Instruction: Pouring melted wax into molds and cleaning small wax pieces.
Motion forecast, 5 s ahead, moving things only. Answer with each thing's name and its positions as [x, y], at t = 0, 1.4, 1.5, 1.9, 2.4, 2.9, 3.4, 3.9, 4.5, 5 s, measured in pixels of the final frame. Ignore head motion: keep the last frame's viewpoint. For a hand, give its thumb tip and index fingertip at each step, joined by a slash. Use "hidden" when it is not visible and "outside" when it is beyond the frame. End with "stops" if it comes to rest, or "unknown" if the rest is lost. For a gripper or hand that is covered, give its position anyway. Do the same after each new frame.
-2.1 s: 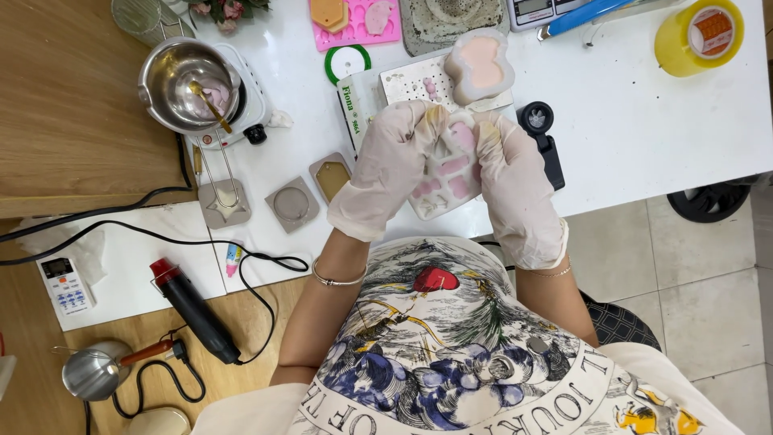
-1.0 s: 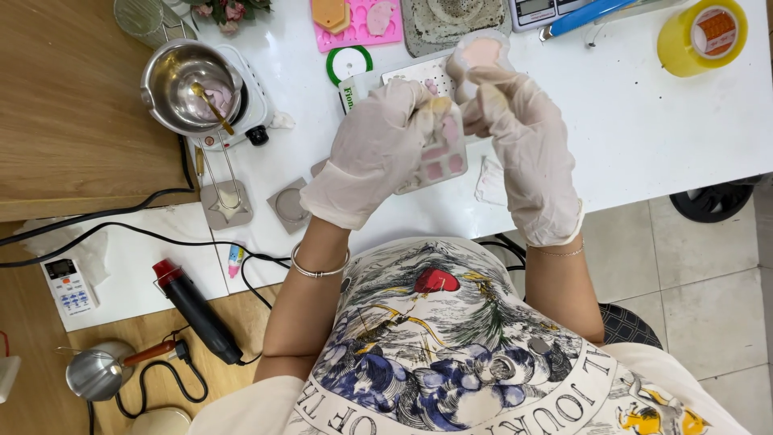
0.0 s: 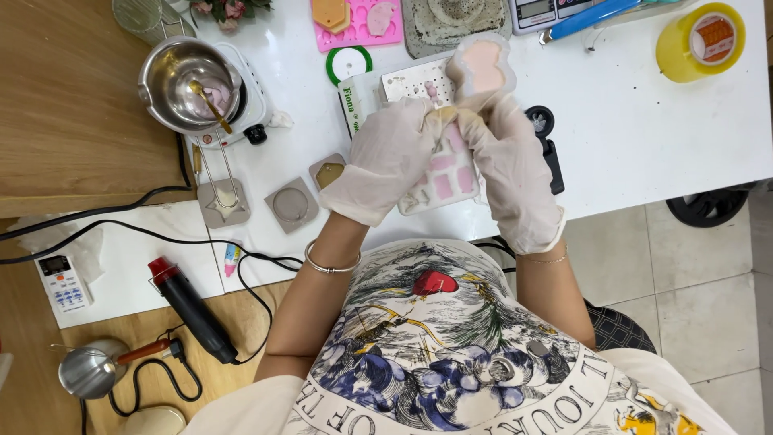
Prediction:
white silicone mold: [437, 163] [375, 147] [378, 140] [428, 123] [441, 140] [454, 150] [454, 138] [451, 146] [466, 167] [439, 149]
rounded pink wax piece: [457, 138] [398, 130] [401, 120] [445, 90] [444, 106] [460, 114] [458, 104] [453, 129] [466, 141] [438, 128]
rectangular pink wax piece: [464, 179] [393, 149] [396, 139] [448, 115] [455, 127] [470, 138] [465, 127] hidden hidden hidden
bow-shaped pink wax piece: hidden [372, 168] [378, 159] [442, 144] [460, 155] [471, 167] [469, 154] hidden hidden hidden
oblong pink wax piece: hidden [375, 139] [378, 130] [427, 115] [434, 135] [444, 144] [442, 133] [441, 151] [458, 169] [431, 155]
left hand: [437, 115]/[429, 123] [347, 107]/[355, 136] [349, 104]/[358, 128] [386, 99]/[390, 95] [434, 95]/[443, 109] [434, 97]/[455, 100] [437, 87]/[438, 92] [457, 99]/[453, 107] [456, 111]/[465, 105] [430, 107]/[418, 114]
right hand: [461, 112]/[455, 104] [421, 100]/[423, 90] [439, 97]/[435, 86] [465, 103]/[455, 102] [470, 107]/[461, 108] [486, 115]/[475, 112] [479, 104]/[474, 96] [475, 118]/[468, 120] [487, 139]/[481, 126] [458, 125]/[472, 96]

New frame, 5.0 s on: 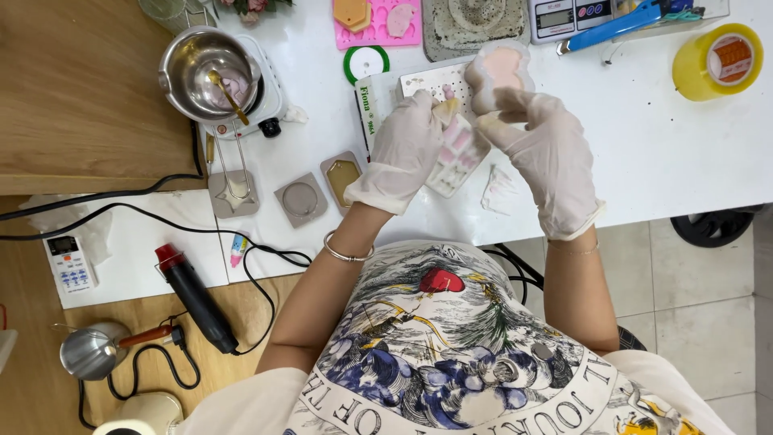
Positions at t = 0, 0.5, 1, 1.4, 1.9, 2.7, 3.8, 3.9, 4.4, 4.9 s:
white silicone mold: [454, 152] [443, 149] [435, 154] [412, 157] [393, 164] [434, 148] [443, 146] [439, 148] [417, 171] [403, 172]
rounded pink wax piece: [454, 130] [450, 122] [443, 120] [428, 100] [425, 95] hidden hidden hidden hidden hidden
rectangular pink wax piece: hidden hidden hidden [415, 137] [392, 145] [429, 127] [443, 118] [438, 121] [419, 142] hidden
bow-shaped pink wax piece: hidden hidden hidden [432, 158] [409, 164] [452, 142] [463, 139] [458, 141] hidden hidden
oblong pink wax piece: [446, 157] [429, 155] [414, 153] [404, 152] [384, 160] [422, 149] [433, 142] [429, 144] hidden hidden
left hand: [448, 109]/[435, 115] [446, 94]/[434, 116] [434, 100]/[431, 119] [397, 105]/[393, 134] [369, 115]/[375, 135] [418, 109]/[425, 113] [426, 92]/[441, 103] [421, 91]/[436, 103] [416, 122]/[415, 143] [400, 131]/[397, 152]
right hand: [477, 129]/[492, 100] [441, 147]/[459, 102] [437, 133]/[442, 112] [440, 88]/[428, 108] [429, 76]/[445, 95] [455, 115]/[446, 110] [455, 103]/[461, 95] [447, 110]/[449, 97] [417, 157]/[420, 144] [409, 155]/[413, 147]

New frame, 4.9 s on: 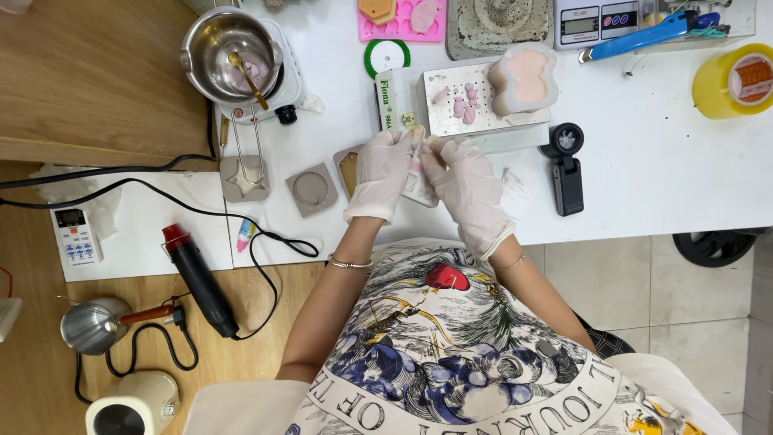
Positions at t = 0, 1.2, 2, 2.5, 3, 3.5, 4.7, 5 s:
white silicone mold: [418, 172] [425, 138] [452, 168] [481, 163] [457, 137] [451, 150] [414, 151] [414, 154]
bow-shaped pink wax piece: hidden [439, 126] [462, 148] [489, 141] [460, 118] [460, 130] [472, 117] [457, 114]
oblong pink wax piece: hidden [414, 144] [442, 174] [470, 172] [448, 149] hidden [409, 159] [412, 161]
left hand: [418, 130]/[412, 151] [387, 124]/[390, 111] [461, 120]/[464, 136] [485, 114]/[494, 127] [456, 97]/[451, 114] [451, 99]/[460, 125] [406, 110]/[400, 126] [392, 121]/[401, 137]
right hand: [426, 154]/[430, 147] [458, 133]/[450, 125] [473, 160]/[468, 149] [499, 152]/[493, 136] [481, 129]/[525, 86] [446, 159]/[467, 106] [483, 110]/[481, 102] [460, 105]/[461, 101]

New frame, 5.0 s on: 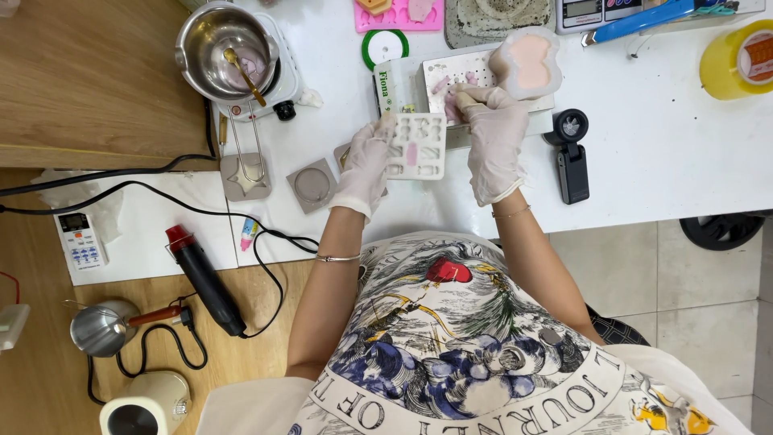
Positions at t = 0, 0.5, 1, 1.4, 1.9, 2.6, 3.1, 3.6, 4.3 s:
white silicone mold: [413, 146] [417, 136] [460, 111] [467, 119] [458, 107] [432, 117] [424, 119] [400, 124] [399, 124]
oblong pink wax piece: [412, 153] [417, 146] [467, 125] [478, 134] [471, 121] [453, 120] [443, 115] [466, 100] [464, 99]
left hand: [390, 113]/[400, 129] [405, 116]/[407, 112] [452, 129]/[438, 91] [453, 134]/[444, 95] [452, 123]/[438, 91] [431, 123]/[416, 93] [423, 118]/[410, 96] [393, 129]/[378, 113] [389, 134]/[375, 112]
right hand: [459, 94]/[460, 90] [504, 97]/[499, 80] [492, 116]/[481, 105] [505, 118]/[481, 100] [482, 110]/[527, 61] [448, 144]/[454, 97] [447, 131]/[446, 105] [483, 86]/[470, 93] [484, 81]/[484, 61]

